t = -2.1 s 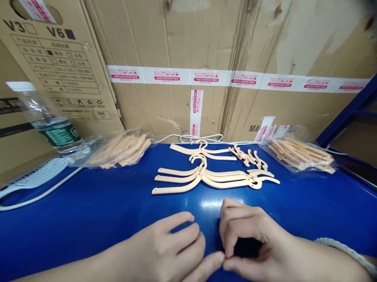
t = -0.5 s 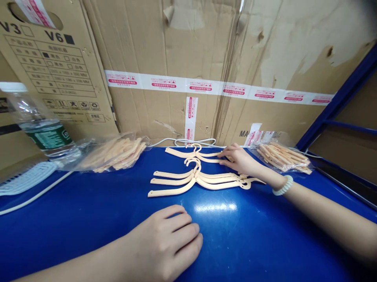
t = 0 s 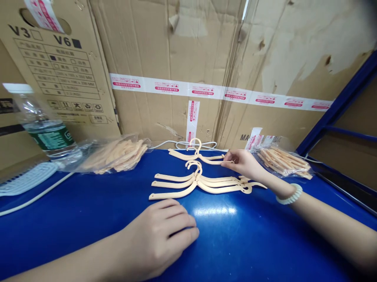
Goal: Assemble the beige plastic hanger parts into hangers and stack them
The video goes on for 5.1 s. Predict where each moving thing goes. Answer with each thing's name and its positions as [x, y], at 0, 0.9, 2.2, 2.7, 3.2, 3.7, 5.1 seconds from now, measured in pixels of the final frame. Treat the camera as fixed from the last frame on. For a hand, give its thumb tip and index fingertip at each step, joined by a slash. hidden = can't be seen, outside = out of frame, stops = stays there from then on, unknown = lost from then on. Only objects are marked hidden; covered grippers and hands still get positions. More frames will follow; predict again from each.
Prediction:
beige plastic hanger: [197, 155] [187, 152] [193, 158] [193, 158] [194, 160] [198, 160] [201, 168]
beige hanger end clip: hidden hidden hidden [233, 166] [243, 156] [244, 159] [234, 170]
left hand: [189, 232]/[204, 235] [166, 168]/[168, 174] [165, 171]/[167, 177] [165, 171]/[167, 177] [166, 171]/[167, 177] [166, 173]/[168, 177] [164, 176]/[168, 177]
right hand: [220, 162]/[226, 164] [249, 156]/[246, 156] [256, 150]/[254, 147] [236, 171]/[234, 159] [238, 170]/[239, 167] [236, 170]/[233, 170] [233, 180]/[235, 182]

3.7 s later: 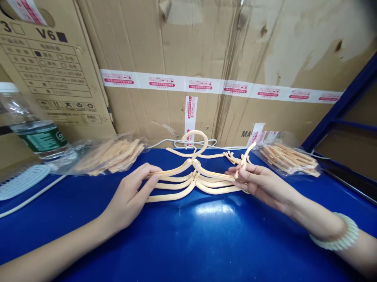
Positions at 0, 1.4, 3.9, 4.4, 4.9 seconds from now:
beige plastic hanger: [193, 161] [197, 169] [195, 182] stops
beige hanger end clip: [245, 158] [235, 170] [251, 180] hidden hidden
left hand: [159, 175]/[162, 179] [157, 178]/[163, 179] [155, 194]/[159, 203] [165, 195]/[170, 195] [164, 194]/[174, 182]
right hand: [236, 170]/[234, 170] [233, 182]/[236, 183] [252, 186]/[256, 186] [236, 187]/[227, 179] [230, 190]/[219, 178]

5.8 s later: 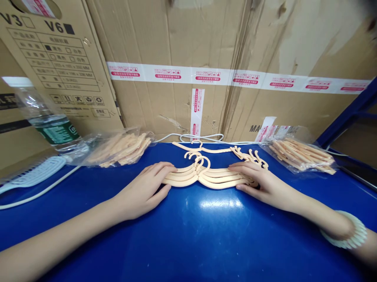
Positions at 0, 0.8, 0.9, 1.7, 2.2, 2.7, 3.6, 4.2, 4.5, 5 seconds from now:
beige plastic hanger: [200, 148] [200, 148] [200, 148] [200, 148] [200, 148] [200, 148] [199, 148] [195, 133] [199, 127] [201, 147]
left hand: [169, 183]/[178, 173] [171, 187]/[179, 172] [171, 187]/[179, 172] [166, 175]/[171, 164] [166, 168]/[167, 162] [165, 168]/[167, 162] [163, 171]/[167, 165] [159, 171]/[165, 163] [158, 169]/[160, 152] [167, 176]/[166, 183]
right hand: [238, 185]/[227, 172] [252, 161]/[248, 154] [257, 156]/[254, 153] [268, 150]/[267, 147] [268, 150]/[266, 148] [266, 151]/[264, 150] [217, 153]/[215, 152] [216, 140]/[218, 141] [223, 139]/[227, 139] [231, 158]/[236, 158]

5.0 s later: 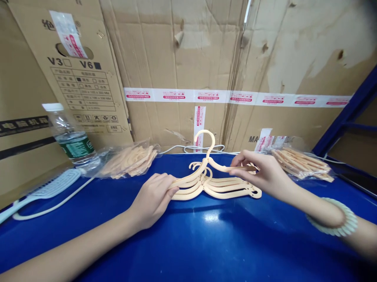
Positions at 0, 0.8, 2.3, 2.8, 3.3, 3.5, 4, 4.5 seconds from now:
beige plastic hanger: [207, 159] [201, 156] [209, 165] [210, 165] [204, 157] [201, 158] [204, 178] [205, 192]
beige hanger end clip: hidden [245, 151] [249, 162] [252, 158] [255, 153] [252, 152] [263, 171] [264, 192]
left hand: [176, 186]/[175, 192] [173, 180]/[169, 190] [173, 183]/[173, 189] [174, 183]/[172, 191] [174, 184]/[177, 183] [174, 182]/[176, 180] [170, 189]/[164, 196] [167, 198]/[166, 204]
right hand: [233, 168]/[237, 168] [247, 155]/[252, 159] [248, 171]/[251, 168] [243, 171]/[251, 169] [243, 166]/[250, 165] [245, 162]/[243, 158] [266, 171]/[261, 172] [274, 196]/[273, 193]

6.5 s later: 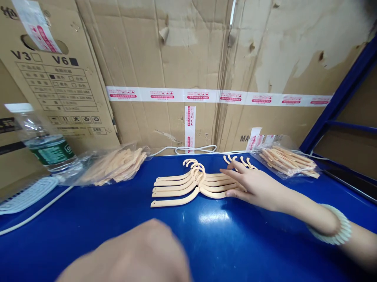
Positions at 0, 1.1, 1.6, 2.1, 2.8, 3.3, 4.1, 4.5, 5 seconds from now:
pile of beige hanger clips: [239, 161] [239, 161] [239, 161] [238, 164] [223, 163] [220, 161] stops
right hand: [227, 191]/[220, 172] [241, 173]/[237, 176] [245, 166]/[243, 170] [237, 164]/[238, 155] [227, 164]/[220, 164] [225, 168]/[214, 156] [229, 168]/[222, 157] [233, 162]/[232, 164] [231, 160]/[232, 162]

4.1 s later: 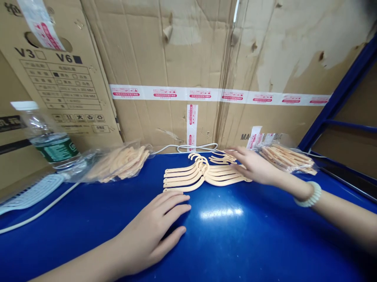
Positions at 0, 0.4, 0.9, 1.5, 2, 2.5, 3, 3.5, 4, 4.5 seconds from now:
beige plastic hanger: [204, 178] [204, 178] [204, 178] [204, 178] [203, 177] [205, 173] [215, 171] [218, 172] [218, 173] [219, 180]
beige hanger end clip: [250, 179] [250, 179] [250, 179] [250, 179] [249, 172] [255, 176] [252, 175] hidden hidden hidden
beige hanger end clip: hidden [234, 159] [232, 158] [179, 201] [163, 191] [153, 185] [149, 181] stops
left hand: [181, 226]/[193, 211] [179, 229]/[196, 218] [182, 232]/[198, 216] [192, 213]/[195, 205] [177, 188]/[177, 198] [175, 189]/[170, 193] [167, 185]/[161, 190] [166, 187]/[160, 191] stops
right hand: [230, 165]/[223, 155] [233, 159]/[233, 161] [232, 157]/[233, 160] [200, 206]/[201, 216] [216, 184]/[214, 181] [216, 180]/[218, 182] [221, 176]/[220, 173] [224, 178]/[221, 174] [224, 177]/[221, 175] [225, 183]/[220, 182]

